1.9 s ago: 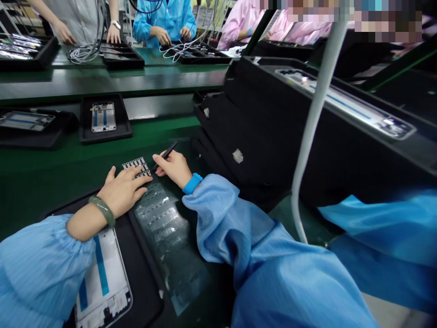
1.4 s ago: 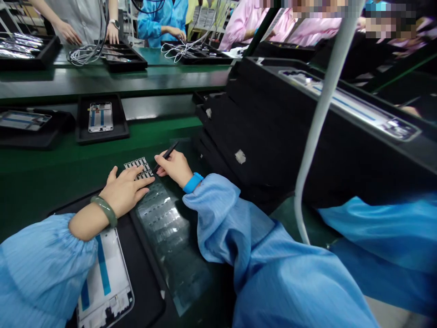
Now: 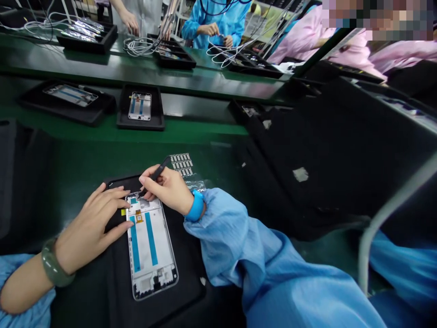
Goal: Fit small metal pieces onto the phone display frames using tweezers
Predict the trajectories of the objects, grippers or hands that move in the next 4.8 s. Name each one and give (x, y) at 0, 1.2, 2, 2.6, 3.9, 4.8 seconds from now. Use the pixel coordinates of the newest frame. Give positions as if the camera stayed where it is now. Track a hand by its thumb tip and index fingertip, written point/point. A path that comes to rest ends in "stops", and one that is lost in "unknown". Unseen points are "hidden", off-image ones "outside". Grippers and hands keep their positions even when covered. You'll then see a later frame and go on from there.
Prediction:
left hand: (130, 225)/(130, 208) (130, 219)/(139, 202) stops

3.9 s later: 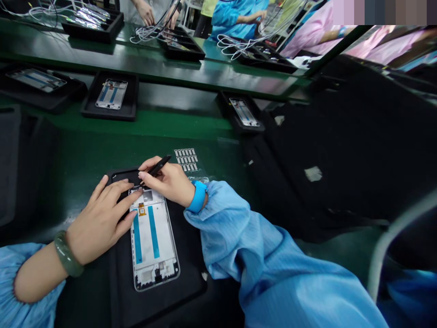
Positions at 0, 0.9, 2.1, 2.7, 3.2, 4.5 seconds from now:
black tweezers: (156, 169) (155, 170) (153, 171) (177, 125) (188, 103) (222, 149)
black tray with phone display frame: (156, 241) (156, 241) (156, 241) (154, 238) (144, 118) (165, 98)
black tray with phone display frame: (111, 96) (111, 96) (111, 96) (111, 96) (83, 85) hidden
left hand: (132, 211)/(142, 193) (132, 211)/(142, 193) (138, 215)/(141, 191) (121, 158)/(112, 150) (86, 116)/(82, 109) unknown
right hand: (141, 174)/(139, 171) (141, 175)/(139, 173) (141, 174)/(137, 170) (157, 169)/(154, 163) (187, 107)/(190, 112) (207, 148)/(212, 148)

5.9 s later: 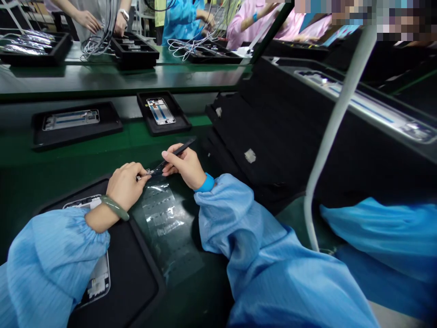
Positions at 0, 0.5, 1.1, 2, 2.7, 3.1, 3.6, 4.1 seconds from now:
black tweezers: (174, 155) (175, 154) (173, 156) (178, 143) (118, 185) (105, 168) (89, 196) (89, 198)
small metal piece: hidden hidden (149, 170) (162, 150) (95, 224) (79, 196) (66, 225) (67, 226)
clear sheet of small metal pieces: (147, 173) (146, 174) (144, 173) (141, 165) stops
left hand: (147, 175)/(145, 179) (142, 175)/(147, 175) (144, 173)/(146, 171) (176, 232)/(176, 205) (104, 221)/(102, 233) (80, 240)/(77, 210) (82, 257)/(74, 237) (79, 256)/(73, 235)
right hand: (161, 152)/(168, 153) (159, 155)/(167, 155) (157, 157)/(162, 151) (169, 138)/(171, 139) (89, 211)/(94, 197) (81, 179)/(91, 172) (63, 215)/(76, 207) (65, 217)/(76, 211)

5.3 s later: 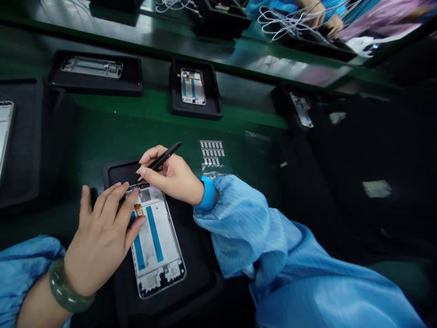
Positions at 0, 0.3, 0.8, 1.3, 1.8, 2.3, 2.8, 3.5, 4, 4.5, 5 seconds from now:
black tweezers: (159, 161) (156, 166) (155, 168) (151, 169) (151, 173) (146, 165) (140, 166) (153, 167) (151, 168) (152, 169) (151, 172)
right hand: (140, 171)/(143, 163) (140, 175)/(140, 168) (139, 176)/(139, 169) (136, 177)/(136, 172) (136, 178)/(136, 176) (135, 175)/(131, 172) (133, 178)/(129, 175) (134, 178)/(139, 174) (134, 178)/(138, 173) (133, 180)/(137, 177) (133, 182)/(136, 178)

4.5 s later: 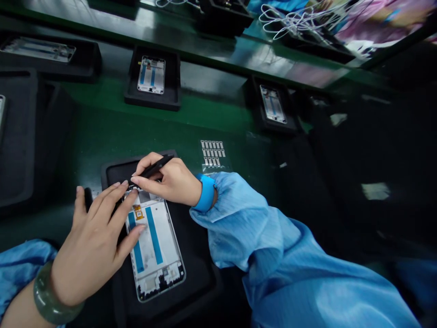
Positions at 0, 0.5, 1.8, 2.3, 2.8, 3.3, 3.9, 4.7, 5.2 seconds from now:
black tweezers: (152, 169) (151, 172) (151, 159) (192, 119) (270, 91) (251, 154) (246, 153) (264, 158) (263, 156)
black tray with phone display frame: (158, 241) (158, 241) (174, 256) (173, 174) (228, 65) stops
black tray with phone display frame: (153, 77) (153, 77) (153, 77) (132, 63) hidden hidden (168, 249) stops
clear sheet of small metal pieces: (213, 152) (213, 152) (213, 152) (213, 152) (213, 152) (213, 152) (213, 152) (218, 162) (219, 163)
left hand: (140, 226)/(139, 192) (140, 226)/(139, 193) (138, 174)/(132, 158) (125, 91)/(121, 86) unknown
right hand: (132, 180)/(137, 177) (132, 182)/(135, 178) (167, 155)/(161, 149) (195, 125)/(192, 123) (250, 93)/(232, 111) (238, 148)/(238, 151) (235, 145)/(234, 151) (258, 145)/(252, 154) (253, 147)/(245, 152)

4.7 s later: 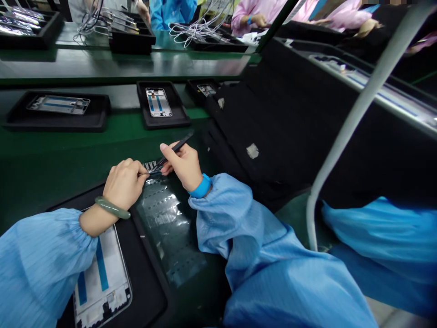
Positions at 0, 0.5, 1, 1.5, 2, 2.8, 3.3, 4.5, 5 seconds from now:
black tweezers: (172, 152) (170, 151) (170, 152) (174, 140) (132, 160) (101, 179) (96, 189) (86, 176) (91, 187)
small metal piece: hidden hidden (149, 171) (152, 151) (97, 180) (76, 211) (75, 215) stops
clear sheet of small metal pieces: (150, 167) (148, 167) (150, 167) (145, 159) (141, 157) (135, 154) stops
left hand: (145, 173)/(144, 175) (143, 173)/(143, 177) (144, 174)/(144, 177) (149, 175)/(141, 147) (106, 184)/(107, 189) (75, 266)/(78, 226) (77, 266)/(76, 233) (79, 250)/(85, 220) (81, 249)/(84, 218)
right hand: (160, 145)/(165, 152) (156, 148)/(159, 152) (157, 149)/(158, 151) (161, 134)/(161, 138) (104, 163)/(110, 153) (75, 187)/(89, 186) (70, 201)/(82, 198) (62, 186)/(76, 182) (71, 197)/(76, 193)

